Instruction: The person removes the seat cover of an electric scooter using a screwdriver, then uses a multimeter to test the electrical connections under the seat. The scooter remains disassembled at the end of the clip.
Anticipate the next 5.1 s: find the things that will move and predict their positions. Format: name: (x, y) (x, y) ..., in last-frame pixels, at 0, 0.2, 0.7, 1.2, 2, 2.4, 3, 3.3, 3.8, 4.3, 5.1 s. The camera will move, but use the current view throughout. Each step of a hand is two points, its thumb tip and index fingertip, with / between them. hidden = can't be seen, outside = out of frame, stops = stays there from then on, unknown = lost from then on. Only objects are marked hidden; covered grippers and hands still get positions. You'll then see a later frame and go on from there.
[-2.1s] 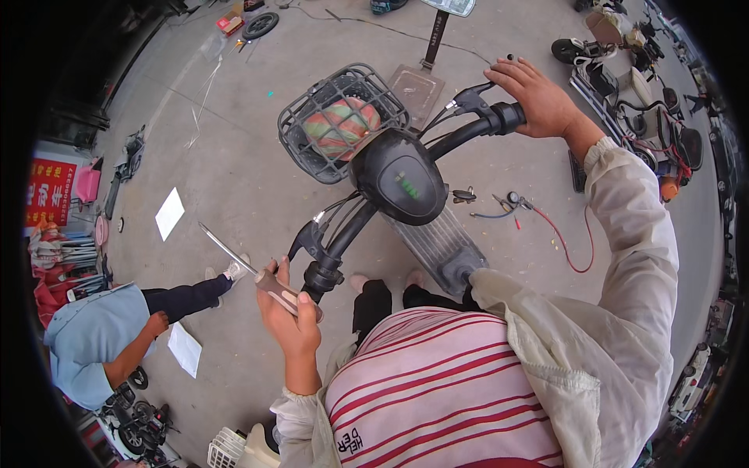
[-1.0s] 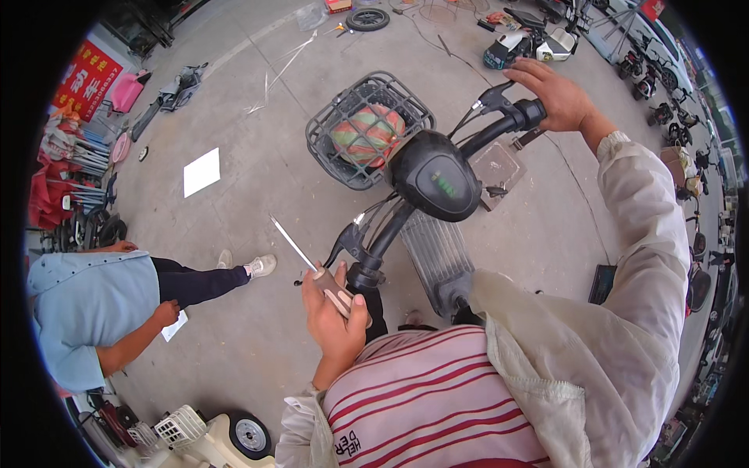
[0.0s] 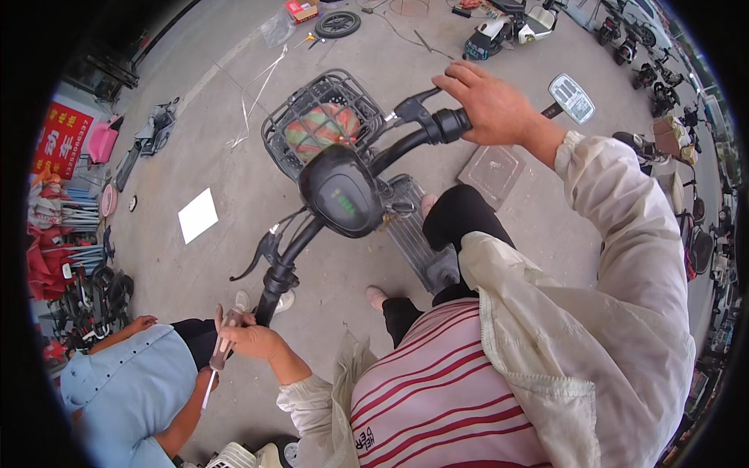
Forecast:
black electric scooter: (404, 216) (415, 210) (432, 203) (431, 212) (437, 215) (435, 218) (443, 219) (442, 215) (442, 212) (441, 204) (443, 199)
brown-handled screwdriver: (218, 357) (245, 330) (231, 298) (241, 291) (238, 279) (239, 310) (238, 312) (241, 312) (239, 311) (242, 310) (237, 314)
left hand: (219, 327)/(232, 308) (234, 293)/(220, 298) (245, 266)/(242, 268) (263, 259)/(251, 256) (266, 257)/(258, 269) (242, 268)/(243, 268) (241, 272)/(242, 269) (245, 268)/(250, 270) (244, 271)/(244, 273) (245, 271)/(247, 277) (237, 277)/(241, 280)
right hand: (462, 119)/(441, 78) (442, 108)/(428, 88) (438, 125)/(435, 112) (455, 122)/(447, 95) (454, 120)/(445, 94) (454, 120)/(444, 93) (464, 120)/(464, 105) (464, 129)/(465, 122) (458, 111)/(461, 110) (458, 135)/(454, 122) (451, 117)/(451, 111)

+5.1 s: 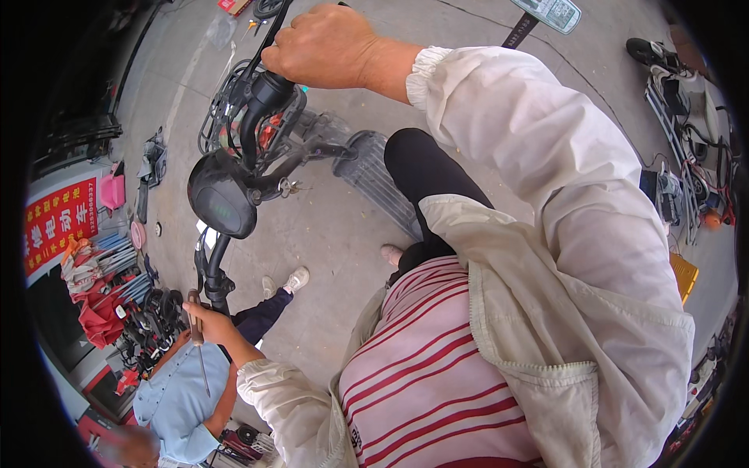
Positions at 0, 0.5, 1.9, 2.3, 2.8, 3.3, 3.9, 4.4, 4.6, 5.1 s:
black electric scooter: (365, 164) (365, 159) (345, 200) (340, 197) (341, 189) (336, 195) (334, 207) (338, 181) (337, 173) (344, 172)
brown-handled screwdriver: (197, 332) (199, 330) (208, 333) (208, 359) (222, 320) (226, 302) (174, 204) (356, 273) (392, 325) (375, 326)
left hand: (185, 302)/(199, 299) (188, 295)/(201, 298) (193, 298)/(189, 294) (216, 343)/(219, 312) (236, 314)/(229, 299) (244, 292)/(238, 282) (200, 205)/(192, 190) (184, 161)/(176, 157) (190, 147)/(185, 143) (208, 144)/(200, 134)
right hand: (297, 62)/(291, 56) (314, 69)/(312, 57) (325, 84)/(327, 55) (343, 55)/(320, 37) (322, 46)/(318, 36) (300, 11)/outside (177, 225)/(184, 212) (349, 277)/(355, 272) (387, 324)/(391, 323) (369, 328)/(369, 327)

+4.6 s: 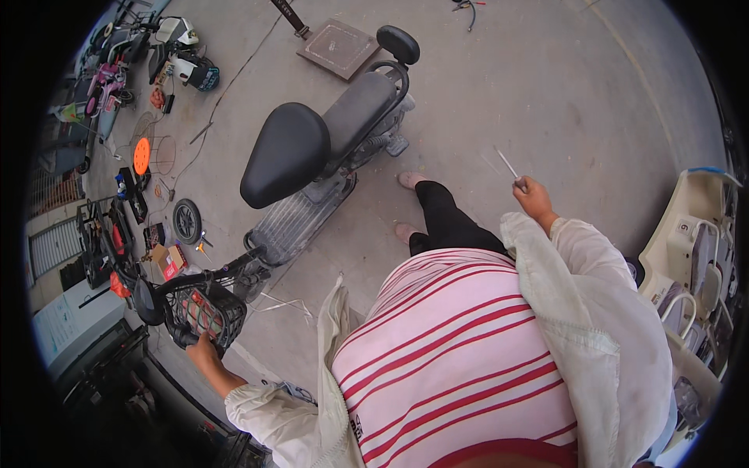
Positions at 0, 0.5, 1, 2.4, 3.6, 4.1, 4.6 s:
black electric scooter: (307, 201) (311, 197) (316, 189) (305, 192) (309, 185) stops
brown-handled screwdriver: (518, 181) (523, 214) (515, 168) (478, 138) (539, 22) outside outside
left hand: (202, 331)/(201, 335) (205, 313)/(201, 318) (210, 311)/(209, 324) (247, 340)/(240, 345) (322, 295)/(325, 314) (401, 150)/(404, 157) (390, 91)/(391, 101)
right hand: (515, 188)/(517, 184) (523, 221)/(524, 223) (510, 174)/(513, 171) (477, 147)/(480, 144) (540, 31)/(543, 29) outside outside

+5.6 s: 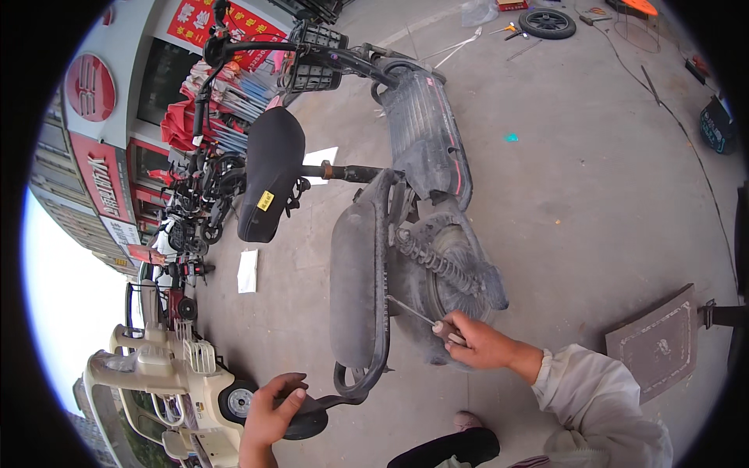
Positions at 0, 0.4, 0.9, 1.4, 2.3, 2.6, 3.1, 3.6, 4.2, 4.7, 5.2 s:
brown-handled screwdriver: (440, 328) (422, 306) (447, 294) (441, 336) (419, 331) (419, 325) (416, 324) (416, 324) (421, 320) (428, 306) (423, 306)
left hand: (303, 392)/(301, 378) (285, 376)/(282, 364) (366, 381)/(327, 355) (365, 366)/(334, 340) (361, 372)/(312, 345) (364, 369)/(314, 343) (361, 370)/(312, 345) (363, 370)/(313, 343) (373, 366)/(335, 340) (377, 355)/(347, 336) (371, 352)/(345, 335)
right hand: (447, 350)/(444, 331) (437, 321)/(421, 301) (462, 308)/(454, 293) (458, 343)/(450, 335) (432, 341)/(428, 329) (433, 335)/(428, 326) (432, 335)/(425, 326) (430, 337)/(427, 323) (437, 328)/(439, 315) (454, 318)/(455, 304) (451, 320)/(454, 301)

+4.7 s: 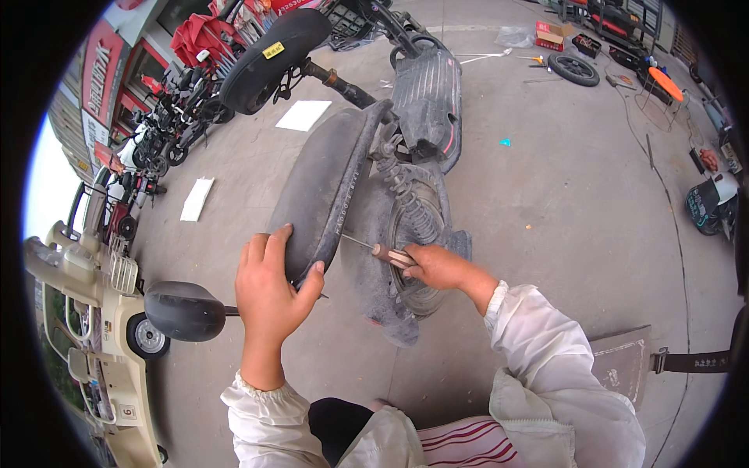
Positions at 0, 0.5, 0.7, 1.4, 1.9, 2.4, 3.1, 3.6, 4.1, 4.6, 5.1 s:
brown-handled screwdriver: (382, 252) (376, 249) (373, 248) (370, 254) (368, 250) (362, 256) stops
left hand: (316, 267)/(289, 230) (310, 262)/(287, 229) (306, 261)/(285, 229) (298, 263)/(282, 231) (297, 261)/(283, 229) (287, 264)/(277, 231) (277, 263)/(262, 230) (268, 264)/(256, 230) (268, 266)/(257, 232) (275, 253)/(249, 222) (274, 247)/(255, 219)
right hand: (406, 273)/(411, 259) (403, 275)/(412, 255) (400, 274)/(409, 250) (401, 283)/(410, 253) (400, 280)/(408, 255) (399, 282)/(404, 256) (398, 287)/(400, 262) (399, 281)/(404, 259) (396, 285)/(400, 258) (398, 283)/(405, 260) (398, 289)/(403, 264)

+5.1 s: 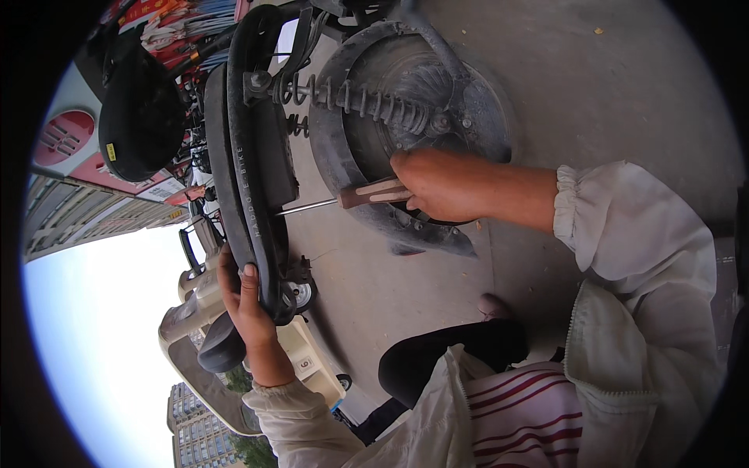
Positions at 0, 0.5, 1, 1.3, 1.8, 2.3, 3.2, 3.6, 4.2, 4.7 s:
brown-handled screwdriver: (349, 198) (335, 198) (331, 200) (334, 198) (357, 197) (376, 186) (380, 178) (410, 173) (647, 154) (455, 331)
gray rear seat cushion: (220, 164) (220, 164) (220, 164) (220, 164) (220, 164) (225, 183) (213, 210) (219, 205) (224, 238) (302, 124)
left hand: (246, 266)/(231, 242) (236, 268)/(227, 246) (234, 269)/(227, 247) (236, 270)/(227, 249) (248, 265)/(232, 242) (269, 254)/(239, 233) (260, 253)/(229, 253) (259, 252)/(231, 249) (227, 276)/(220, 267) (300, 296)/(299, 277)
right hand: (419, 211)/(412, 174) (412, 203)/(404, 176) (413, 206)/(403, 182) (413, 213)/(399, 176) (414, 215)/(411, 173) (422, 208)/(420, 169) (425, 198)/(421, 173) (457, 190)/(452, 164) (647, 169)/(661, 156) (208, 109)/(204, 61)

